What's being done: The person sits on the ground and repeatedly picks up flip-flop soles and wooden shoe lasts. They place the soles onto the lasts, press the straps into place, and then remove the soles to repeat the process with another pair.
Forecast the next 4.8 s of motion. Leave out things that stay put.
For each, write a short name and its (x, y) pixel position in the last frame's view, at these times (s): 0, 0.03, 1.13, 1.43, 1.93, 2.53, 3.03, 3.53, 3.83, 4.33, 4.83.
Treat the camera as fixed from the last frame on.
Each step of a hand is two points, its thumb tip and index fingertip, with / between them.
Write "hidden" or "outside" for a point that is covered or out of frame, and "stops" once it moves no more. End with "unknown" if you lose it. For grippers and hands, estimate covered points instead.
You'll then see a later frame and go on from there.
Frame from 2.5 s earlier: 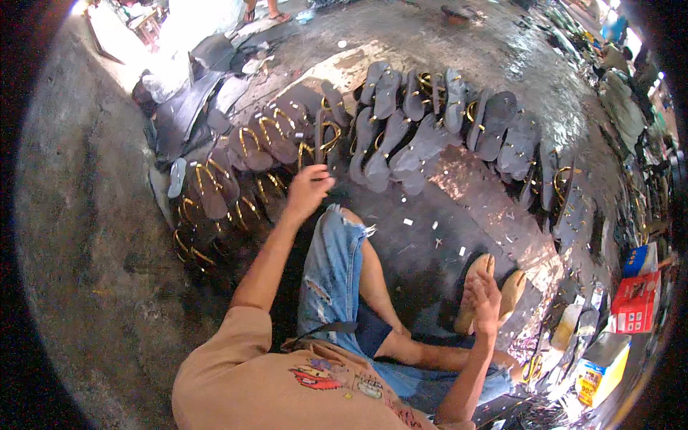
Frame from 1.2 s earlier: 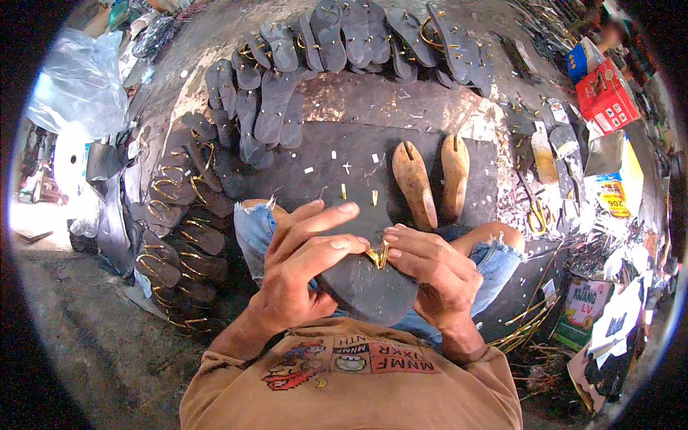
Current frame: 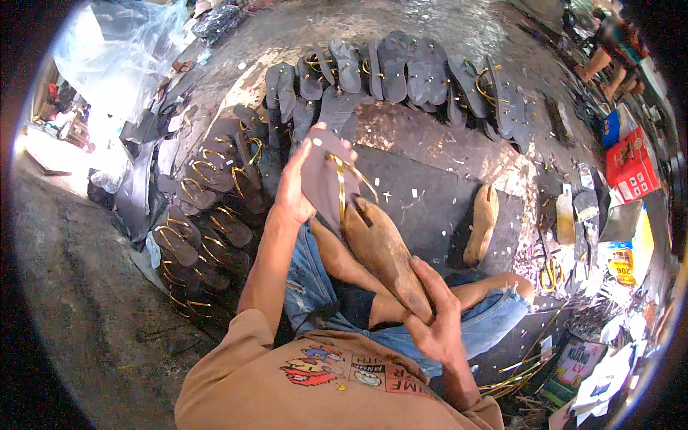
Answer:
wooden shoe last: (387, 256) (387, 251) (362, 295) (357, 293) (397, 244) (440, 263) (415, 233) (447, 232) (460, 214) stops
flip-flop with gold straps: (328, 183) (331, 189) (378, 266) (380, 264) (401, 227) (434, 238) (435, 208) (356, 168) (399, 214) (349, 268) (174, 213)
left hand: (302, 140)/(321, 127) (311, 146)/(331, 134) (334, 284)/(371, 291) (316, 306)/(372, 299) (403, 272)/(382, 237) (378, 292)/(391, 299) (367, 247)/(384, 231) (321, 192)/(317, 182) (365, 260)/(347, 221) (342, 284)/(347, 263) (192, 221)/(190, 222)
right hand: (410, 315)/(418, 264) (406, 314)/(415, 262) (396, 311)/(386, 330) (397, 329)/(387, 339) (380, 303)/(414, 269) (450, 327)/(438, 274) (389, 284)/(445, 230) (431, 262)/(462, 232) (431, 229)/(466, 188) (424, 255)/(427, 233) (430, 222)/(435, 203)

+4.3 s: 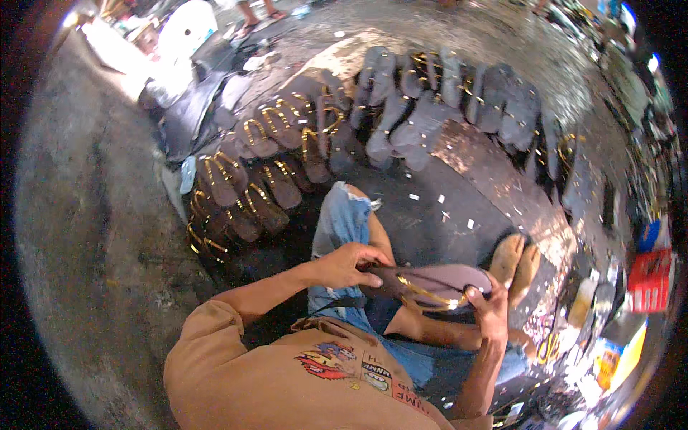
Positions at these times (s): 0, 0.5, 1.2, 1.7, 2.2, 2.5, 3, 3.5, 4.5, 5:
wooden shoe last: (505, 261) (505, 261) (505, 261) (505, 261) (505, 261) (505, 261) (505, 261) (494, 264) (445, 251) (401, 292)
flip-flop with gold straps: (428, 286) (231, 151) (279, 133) stops
flip-flop with gold straps: (344, 148) (344, 148) (344, 137) (426, 231) (469, 298) (472, 312) (467, 315) (433, 220) (429, 234) (438, 291)
left hand: (380, 288)/(390, 269) (243, 166)/(240, 165) (350, 158)/(338, 141) (383, 252)/(410, 238) (441, 291)/(472, 279) (437, 301)/(470, 281) (435, 302)/(457, 288) (419, 160)/(434, 141) (426, 195)/(451, 192) (385, 278)/(407, 293)
right hand: (463, 290)/(470, 270) (478, 261)/(487, 245) (467, 278)/(478, 263) (467, 261)/(463, 251) (465, 300)/(478, 284) (466, 323)/(477, 307) (442, 318)/(458, 295) (489, 279)/(513, 270) (427, 302)/(460, 270) (429, 324)/(413, 327)

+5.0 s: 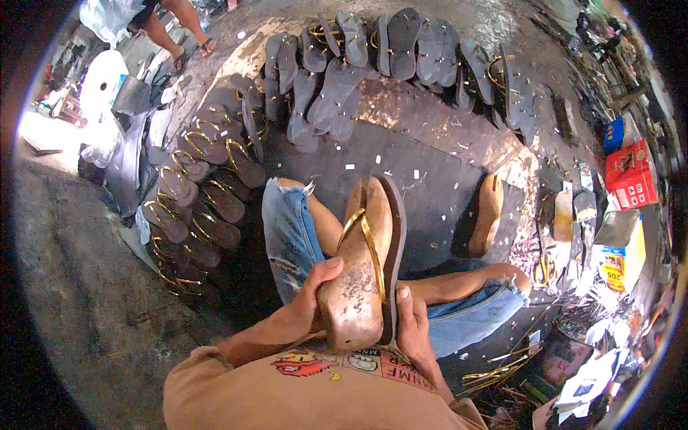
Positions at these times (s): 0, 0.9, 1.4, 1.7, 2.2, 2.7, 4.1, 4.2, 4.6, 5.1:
wooden shoe last: (358, 269) (413, 229) (433, 262) (410, 224) (376, 258) (464, 209) stops
flip-flop with gold straps: (391, 258) (406, 214) (397, 244) (387, 206) (350, 154) (383, 234) hidden hidden hidden hidden
flip-flop with gold straps: (252, 127) (252, 127) (252, 127) (252, 127) (252, 127) (252, 127) (312, 163) (396, 213) (412, 273) (420, 272)
left hand: (334, 261)/(367, 267) (412, 261)/(395, 221) (371, 287)/(378, 292) (382, 270)/(398, 252) (313, 176)/(316, 166) (350, 262)/(348, 230) (310, 216)/(305, 199) (352, 262)/(341, 233) (391, 278)/(414, 261) (388, 277)/(406, 262)
right hand: (401, 290)/(387, 298) (374, 309)/(429, 250) (425, 332)/(413, 289) (376, 306)/(437, 228) (379, 295)/(411, 250) (430, 226)/(425, 215) (427, 223)/(430, 211) (427, 211)/(430, 196) (422, 269)/(428, 251) (417, 281)/(431, 261)

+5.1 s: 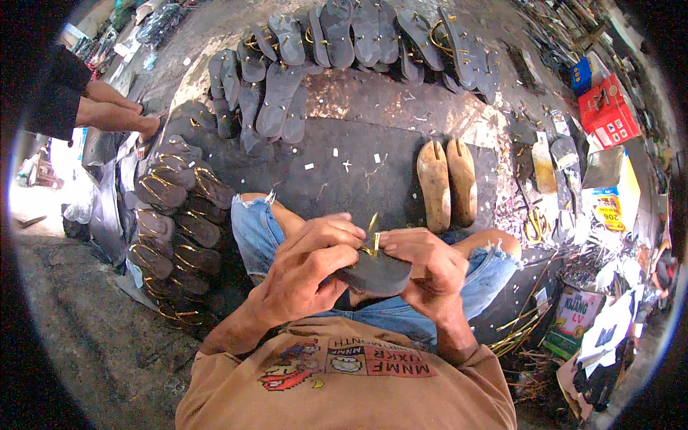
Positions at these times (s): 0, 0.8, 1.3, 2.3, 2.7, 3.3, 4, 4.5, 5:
wooden shoe last: (433, 185) (414, 189) (334, 229) (333, 266) (321, 287) (387, 207) (374, 267) (352, 232) (330, 227)
flip-flop with gold straps: (371, 263) (294, 180) (290, 172) (356, 249) (352, 267) (350, 186) (330, 260) (312, 222) (314, 130)
left hand: (353, 272)/(359, 254) (260, 143)/(261, 115) (277, 152)/(284, 127) (311, 267)/(342, 266) (277, 312)/(335, 285) (362, 221)/(349, 202) (327, 297)/(332, 304) (359, 281)/(369, 277) (283, 201)/(293, 185)
right hand: (383, 270)/(390, 247) (421, 225)/(435, 186) (361, 287)/(366, 234) (374, 276)/(362, 285) (374, 314)/(367, 328) (348, 291)/(384, 224) (390, 344)/(360, 304) (351, 322)/(379, 232) (336, 283)/(375, 222)

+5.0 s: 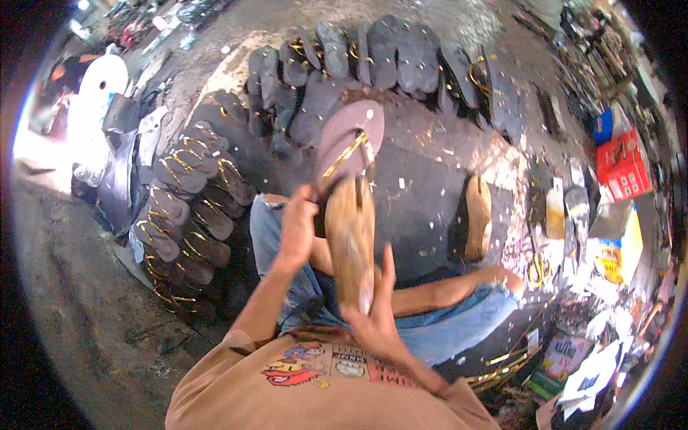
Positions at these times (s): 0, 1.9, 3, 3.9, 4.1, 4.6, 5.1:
wooden shoe last: (350, 242) (442, 214) stops
flip-flop with gold straps: (315, 107) (315, 107) (400, 285) (374, 228) (372, 199) (406, 155) (410, 160)
flip-flop with gold straps: (284, 118) (284, 118) (284, 118) (284, 118) (284, 118) (311, 142) (384, 264)
left hand: (306, 209)/(317, 195) (323, 141)/(296, 114) (375, 310)/(379, 287) (354, 225)/(343, 209) (314, 164)/(296, 153) (310, 191)/(309, 175) (367, 269)/(367, 232)
right hand: (346, 296)/(393, 244) (415, 243)/(422, 227) (412, 294)/(413, 280) (399, 268)/(404, 234) (394, 240)/(396, 215) (396, 207)/(406, 184) (379, 270)/(384, 246)

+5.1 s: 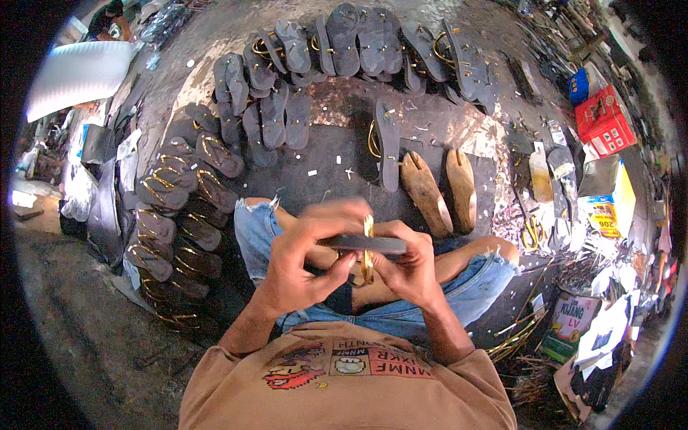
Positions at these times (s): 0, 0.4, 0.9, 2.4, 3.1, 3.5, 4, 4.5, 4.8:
flip-flop with gold straps: (363, 245) (376, 261) (380, 251) (371, 245) (337, 130) (342, 134) stops
flip-flop with gold straps: (257, 137) (257, 137) (257, 137) (257, 137) (257, 137) (250, 139) (331, 184) (376, 246) (387, 254)
left hand: (350, 254)/(343, 216) (364, 289)/(375, 283) (360, 293)/(358, 287) (348, 269)/(350, 240) (287, 141)/(257, 136) (265, 157)/(248, 155) (331, 258)/(310, 239) (362, 264)/(372, 255) (371, 281)/(353, 238)
right hand: (366, 255)/(366, 230) (389, 280)/(388, 255) (388, 287)/(388, 262) (381, 275)/(388, 247) (348, 182)/(353, 155) (343, 201)/(355, 167) (340, 194)/(344, 178) (395, 268)/(386, 238) (400, 279)/(393, 249)

